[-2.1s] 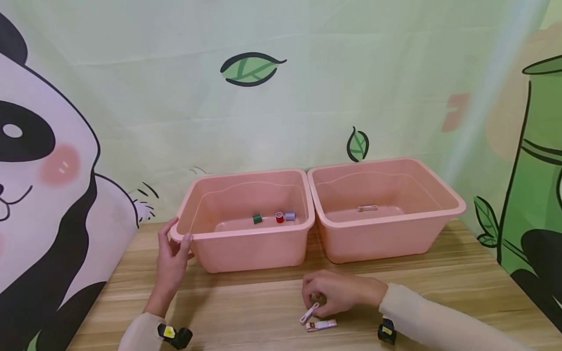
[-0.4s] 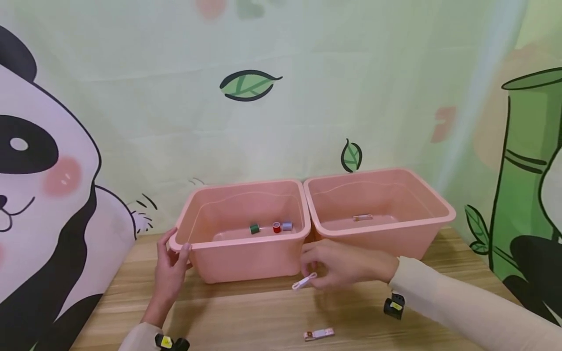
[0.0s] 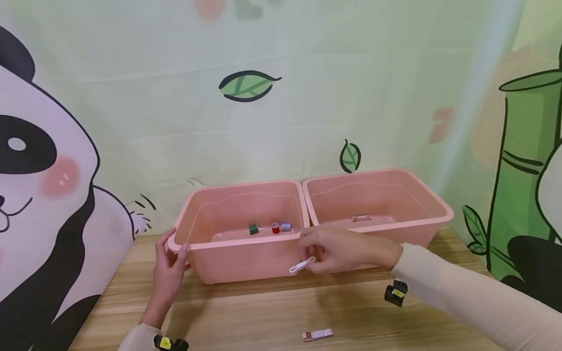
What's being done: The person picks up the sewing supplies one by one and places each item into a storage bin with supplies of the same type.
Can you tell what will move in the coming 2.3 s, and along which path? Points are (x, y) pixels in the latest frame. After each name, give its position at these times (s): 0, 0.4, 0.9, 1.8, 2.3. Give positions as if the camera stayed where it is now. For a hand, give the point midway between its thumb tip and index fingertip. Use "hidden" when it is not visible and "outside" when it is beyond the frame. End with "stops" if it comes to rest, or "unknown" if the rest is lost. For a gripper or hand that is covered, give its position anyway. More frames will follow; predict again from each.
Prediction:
small white nail clipper: (302, 265) (302, 248) (304, 237) (325, 189) (341, 182)
right hand: (300, 258) (301, 243) (303, 231) (323, 189) (337, 182)

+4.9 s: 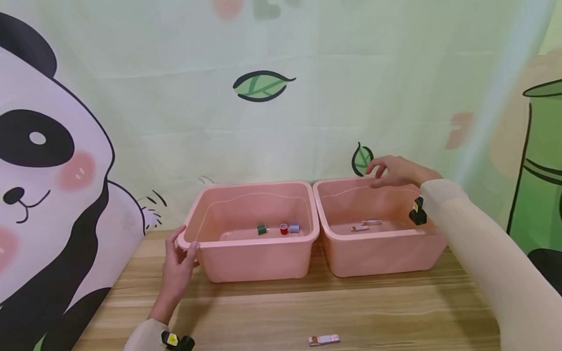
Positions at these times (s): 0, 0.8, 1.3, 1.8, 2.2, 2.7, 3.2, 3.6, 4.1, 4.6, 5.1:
right hand: (357, 181) (351, 184) (348, 193) (345, 203) (340, 213) (334, 234) (324, 253) (316, 276) (315, 299) (316, 320) (320, 329)

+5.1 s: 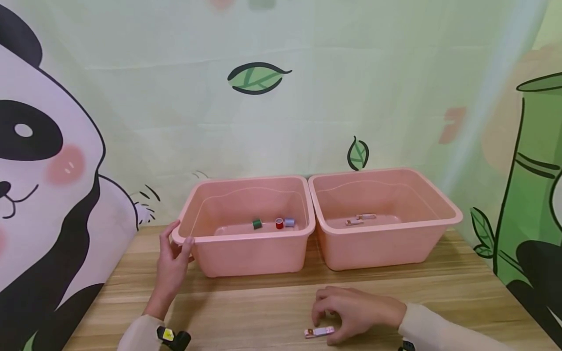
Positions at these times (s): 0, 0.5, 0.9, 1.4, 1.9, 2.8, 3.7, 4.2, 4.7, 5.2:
white nail clipper with cartoon print: (320, 331) (319, 332) (319, 331) (319, 331) (320, 326) (320, 300) (317, 276) (317, 268) (322, 238) (335, 211)
right hand: (315, 322) (318, 321) (318, 320) (317, 319) (318, 314) (319, 288) (315, 267) (317, 258) (321, 232) (332, 210)

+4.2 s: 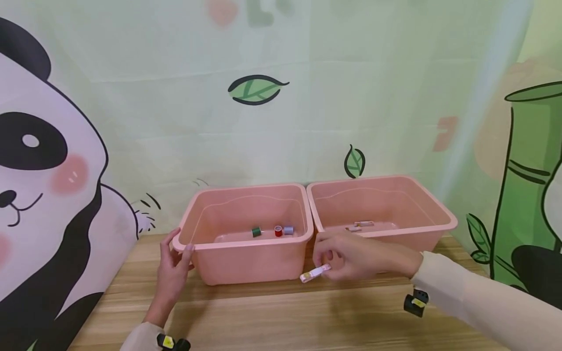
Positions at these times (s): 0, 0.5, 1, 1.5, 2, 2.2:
white nail clipper with cartoon print: (315, 273) (320, 243) (332, 217) (339, 198) (347, 185) (350, 181)
right hand: (315, 264) (319, 238) (330, 216) (336, 199) (343, 186) (346, 183)

